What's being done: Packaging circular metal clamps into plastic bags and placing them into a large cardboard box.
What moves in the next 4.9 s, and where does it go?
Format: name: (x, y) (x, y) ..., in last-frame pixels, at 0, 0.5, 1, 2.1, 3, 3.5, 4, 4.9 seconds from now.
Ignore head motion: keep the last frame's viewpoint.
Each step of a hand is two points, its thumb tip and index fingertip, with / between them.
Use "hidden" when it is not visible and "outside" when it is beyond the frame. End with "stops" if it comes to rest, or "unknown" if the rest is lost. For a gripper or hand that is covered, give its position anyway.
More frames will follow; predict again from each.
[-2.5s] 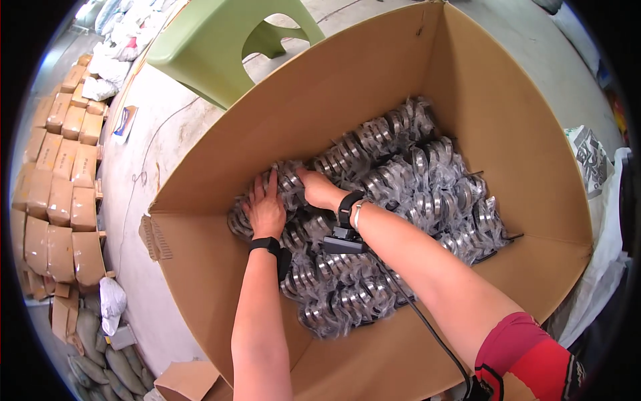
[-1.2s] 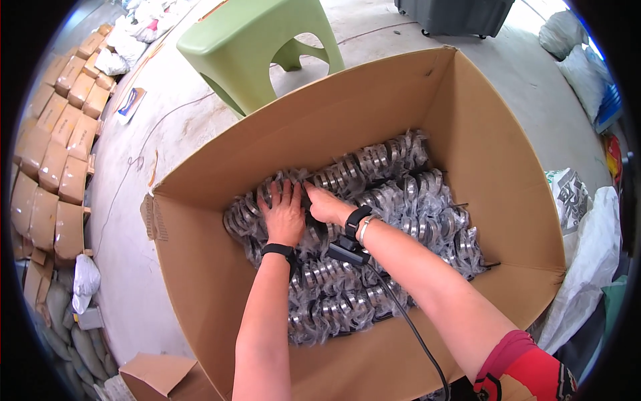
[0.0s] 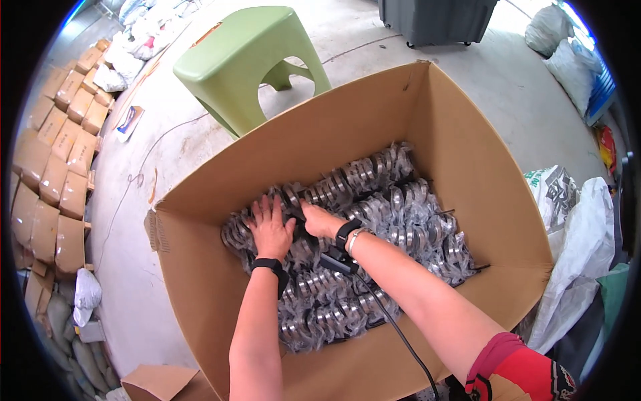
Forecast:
right hand: (308, 219)/(301, 199) (307, 220)/(298, 201) (320, 209)/(314, 196) unknown

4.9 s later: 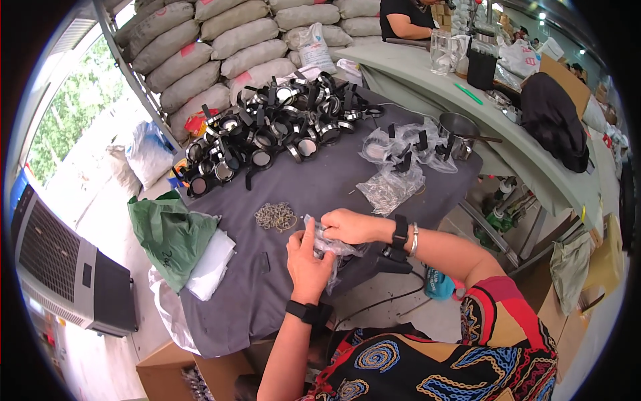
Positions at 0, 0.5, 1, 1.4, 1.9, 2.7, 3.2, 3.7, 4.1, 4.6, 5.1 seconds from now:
bundle of bagged metal clamps: (330, 244) (338, 238) (336, 236) (340, 234) (334, 233) (336, 233) (331, 239) (148, 369) outside outside outside
left hand: (329, 252)/(311, 221) (331, 247)/(318, 222) (330, 249)/(318, 221) (331, 249)/(320, 221) (329, 248)/(317, 220) (341, 242)/(322, 217) (342, 235)/(319, 216) (167, 346)/(141, 330) outside outside outside
right hand: (324, 235)/(330, 233) (375, 157)/(375, 156) (327, 225)/(334, 227) (351, 151)/(354, 148) (337, 191)/(338, 187) (350, 236)/(330, 223) (346, 233)/(333, 227) (171, 337)/(158, 331) outside outside outside

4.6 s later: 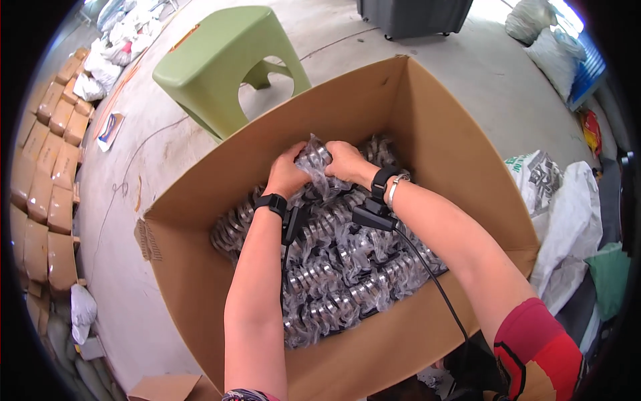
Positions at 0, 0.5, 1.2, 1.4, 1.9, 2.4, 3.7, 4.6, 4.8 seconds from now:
bundle of bagged metal clamps: (316, 162) (313, 178) (306, 177) (307, 179) (306, 177) (284, 208) hidden hidden hidden
left hand: (318, 170)/(306, 144) (308, 189)/(304, 161) (295, 197)/(291, 166) (298, 195)/(292, 163) (302, 198)/(289, 163) (392, 213)/(395, 178) (553, 386)/(554, 384) unknown
right hand: (327, 172)/(330, 160) (322, 186)/(324, 174) (319, 183)/(314, 169) (322, 185)/(319, 164) (326, 177)/(320, 155) (434, 235)/(412, 184) unknown

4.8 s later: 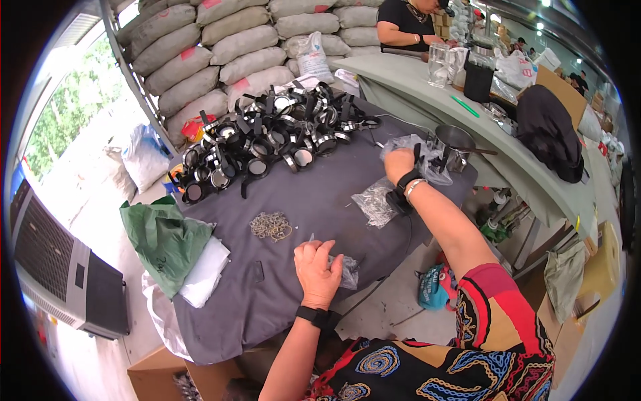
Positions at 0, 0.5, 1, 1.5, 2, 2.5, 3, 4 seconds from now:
bundle of bagged metal clamps: (339, 267) (338, 249) (340, 258) (331, 244) (337, 249) (338, 248) (336, 241) (341, 230)
left hand: (340, 258)/(333, 243) (338, 252)/(314, 226) (337, 254)/(326, 232) (338, 251)/(321, 223) (335, 254)/(321, 229) (334, 251)/(320, 228) (340, 246)/(322, 219) (337, 251)/(319, 224)
right hand: (391, 162)/(393, 163) (337, 236)/(346, 234) (393, 170)/(393, 171) (335, 243)/(342, 242) (391, 151)/(390, 150) (353, 180)/(353, 177) (335, 228)/(339, 226) (344, 199)/(351, 197)

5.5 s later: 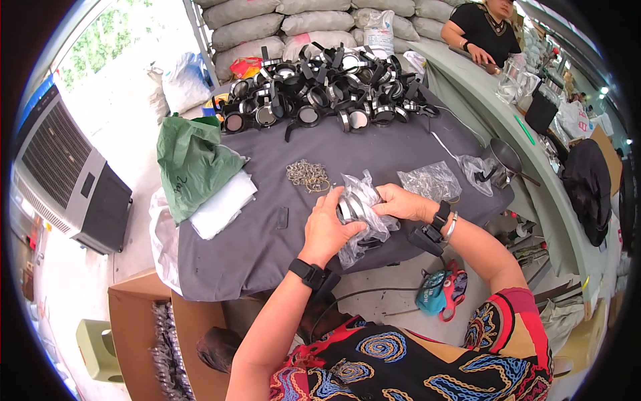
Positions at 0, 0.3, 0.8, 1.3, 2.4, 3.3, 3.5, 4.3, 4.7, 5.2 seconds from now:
bundle of bagged metal clamps: (359, 211) (366, 209) (290, 215) (122, 315) (152, 328) (158, 330) (158, 329) (160, 333) (159, 334) (155, 336)
left hand: (361, 226)/(342, 187) (365, 228)/(349, 188) (293, 250)/(259, 203) (135, 329)/(109, 311) (160, 335)/(146, 329) (163, 338)/(151, 337) (162, 337)/(151, 334) (169, 343)/(155, 340) (171, 346)/(158, 342) (168, 353)/(153, 351)
right hand: (373, 214)/(362, 208) (376, 215)/(368, 209) (303, 225)/(286, 216) (127, 314)/(123, 309) (156, 327)/(154, 326) (162, 329)/(159, 325) (161, 328)/(158, 325) (165, 325)/(161, 324) (165, 327)/(155, 318) (158, 325)/(150, 317)

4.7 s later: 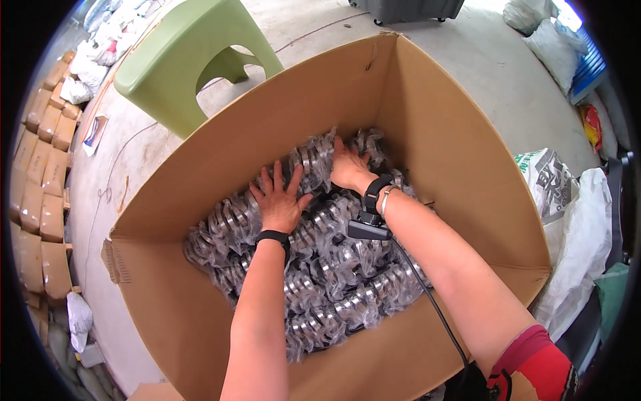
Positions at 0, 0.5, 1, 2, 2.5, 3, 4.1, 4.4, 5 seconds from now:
left hand: (308, 195)/(298, 167) (293, 204)/(276, 173) (302, 238)/(262, 168) unknown
right hand: (337, 170)/(339, 138) (343, 164)/(344, 135) (351, 217)/(330, 146) unknown

